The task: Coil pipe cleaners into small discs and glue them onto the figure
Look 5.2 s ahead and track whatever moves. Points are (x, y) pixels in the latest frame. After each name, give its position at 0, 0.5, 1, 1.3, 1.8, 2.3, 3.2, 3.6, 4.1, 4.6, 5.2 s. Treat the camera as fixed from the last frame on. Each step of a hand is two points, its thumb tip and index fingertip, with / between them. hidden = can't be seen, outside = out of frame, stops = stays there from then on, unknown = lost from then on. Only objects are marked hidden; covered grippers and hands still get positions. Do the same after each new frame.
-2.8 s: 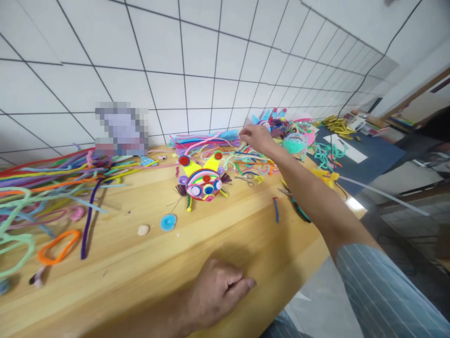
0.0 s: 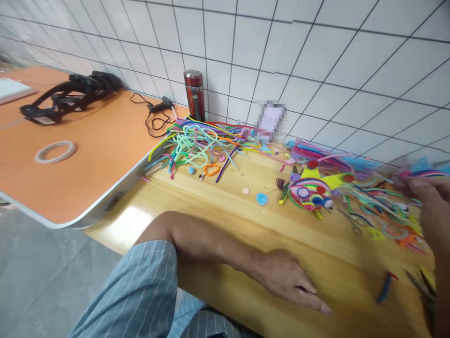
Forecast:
left hand: (314, 317)/(305, 309) (272, 235)/(252, 235) (249, 174)/(246, 179) (259, 174)/(257, 177) (308, 251)/(301, 255) (315, 275)/(293, 274) (313, 275)/(292, 274) (313, 273)/(292, 271) (313, 272)/(291, 270) (312, 273)/(292, 272) (318, 272)/(297, 272)
right hand: (414, 175)/(400, 174) (321, 241)/(316, 241) (307, 242)/(301, 245) (305, 242)/(299, 245) (313, 237)/(312, 246) (414, 253)/(412, 282) (439, 225)/(422, 218) (408, 191)/(394, 187) (389, 168)/(379, 161) (356, 177)/(344, 170) unknown

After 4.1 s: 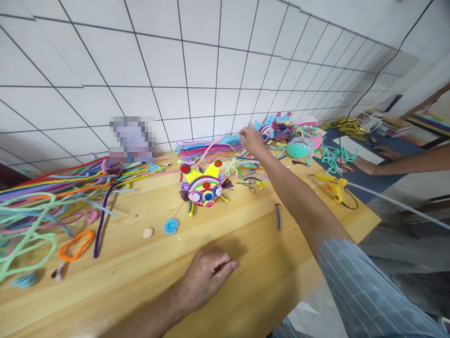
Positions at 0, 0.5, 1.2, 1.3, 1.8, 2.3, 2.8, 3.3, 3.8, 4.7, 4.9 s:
short orange pipe cleaner scrap: hidden hidden hidden (235, 133) (246, 117) (256, 132) (243, 193) (245, 197) stops
left hand: (235, 260)/(220, 277) (235, 261)/(222, 278) (235, 258)/(222, 277) (227, 261)/(220, 280) (161, 144)/(161, 147) (173, 233)/(175, 238) (192, 288)/(194, 285) (81, 209)/(86, 196) (91, 203)/(94, 195) (66, 200)/(70, 189) (64, 201)/(70, 191)
right hand: (244, 136)/(239, 134) (236, 151)/(228, 149) unknown

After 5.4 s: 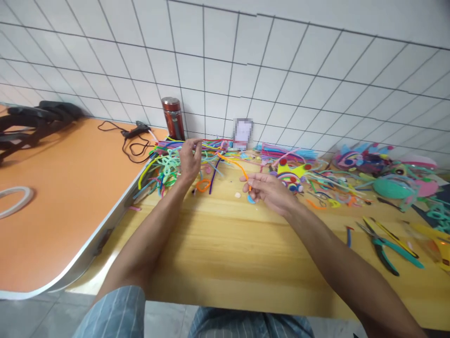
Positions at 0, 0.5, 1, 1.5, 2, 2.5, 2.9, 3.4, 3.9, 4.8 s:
long orange pipe cleaner: (236, 164) (276, 214) (294, 248) (289, 234) (271, 226) (274, 228) (277, 226) (274, 228) (277, 226) (275, 230)
left hand: (201, 143)/(204, 142) (270, 212)/(266, 218) (291, 252)/(284, 257) (287, 239)/(285, 244) (269, 226)/(266, 230) (270, 231)/(266, 233) (277, 228)/(267, 230) (274, 230)/(267, 232) (275, 227)/(269, 231) (272, 231)/(270, 233)
right hand: (245, 182)/(242, 183) (283, 223)/(278, 223) (302, 253)/(293, 252) (293, 236)/(289, 238) (276, 227)/(276, 231) (281, 228)/(277, 232) (281, 224)/(278, 227) (279, 227)/(275, 229) stops

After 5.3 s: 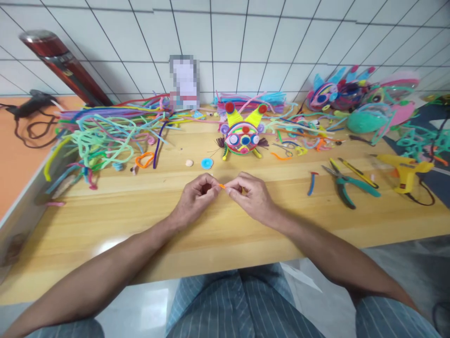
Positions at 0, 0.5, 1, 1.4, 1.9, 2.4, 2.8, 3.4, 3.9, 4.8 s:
long orange pipe cleaner: (223, 186) (234, 192) (225, 189) (227, 191) (236, 198) (248, 209) (248, 208) (248, 206) (242, 207) (239, 198)
right hand: (228, 187)/(226, 191) (230, 190)/(227, 194) (226, 190)/(228, 194) (231, 191)/(229, 196) (225, 192)/(228, 196) (227, 197)/(230, 199) (225, 196)/(229, 199) (228, 192)/(230, 195) (226, 192)/(230, 197) (229, 187)/(233, 192)

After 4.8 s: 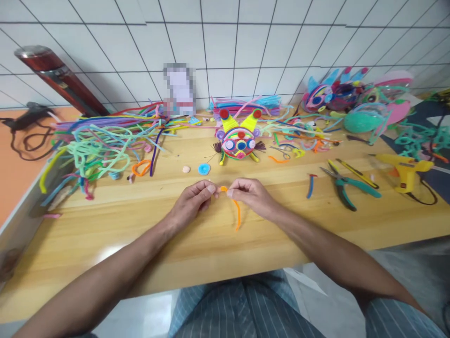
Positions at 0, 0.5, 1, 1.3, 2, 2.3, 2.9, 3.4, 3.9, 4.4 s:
long orange pipe cleaner: (236, 205) (243, 220) (235, 212) (242, 217) (236, 212) (237, 214) (234, 216) (227, 211) (221, 206) (237, 208)
left hand: (216, 187)/(217, 196) (222, 203)/(220, 206) (222, 198)/(219, 199) (222, 203)/(220, 206) (223, 197)/(219, 201) (222, 200)/(220, 204) (222, 201)/(222, 205) (221, 194)/(222, 201) (217, 189)/(218, 198) (224, 192)/(220, 193)
right hand: (225, 194)/(230, 198) (227, 205)/(230, 208) (227, 204)/(231, 207) (227, 206)/(230, 209) (222, 201)/(230, 205) (222, 204)/(231, 208) (222, 205)/(234, 209) (219, 200)/(232, 208) (217, 196)/(228, 205) (222, 193)/(231, 199)

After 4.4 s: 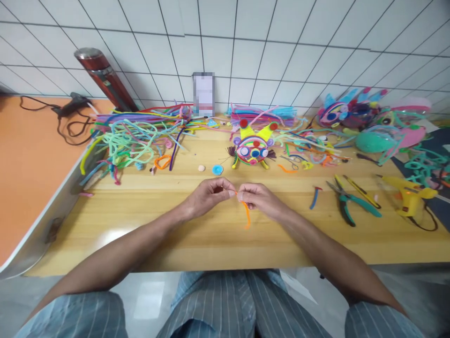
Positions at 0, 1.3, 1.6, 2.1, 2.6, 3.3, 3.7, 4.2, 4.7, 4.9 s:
long orange pipe cleaner: (247, 209) (245, 198) (240, 194) (238, 195) (241, 200) (240, 197) (244, 199) (248, 195) (239, 187) (239, 188)
left hand: (238, 194)/(233, 194) (240, 185)/(233, 186) (236, 178)/(233, 185) (238, 182)/(233, 187) (240, 185)/(234, 191) (238, 181)/(233, 187) (241, 186)/(234, 189) stops
right hand: (236, 195)/(242, 201) (234, 187)/(241, 194) (233, 186)/(239, 192) (234, 188)/(240, 194) (234, 190)/(240, 196) (235, 188)/(240, 195) (236, 191)/(241, 197) (239, 186)/(242, 190) (238, 188)/(241, 192) (240, 190)/(243, 195)

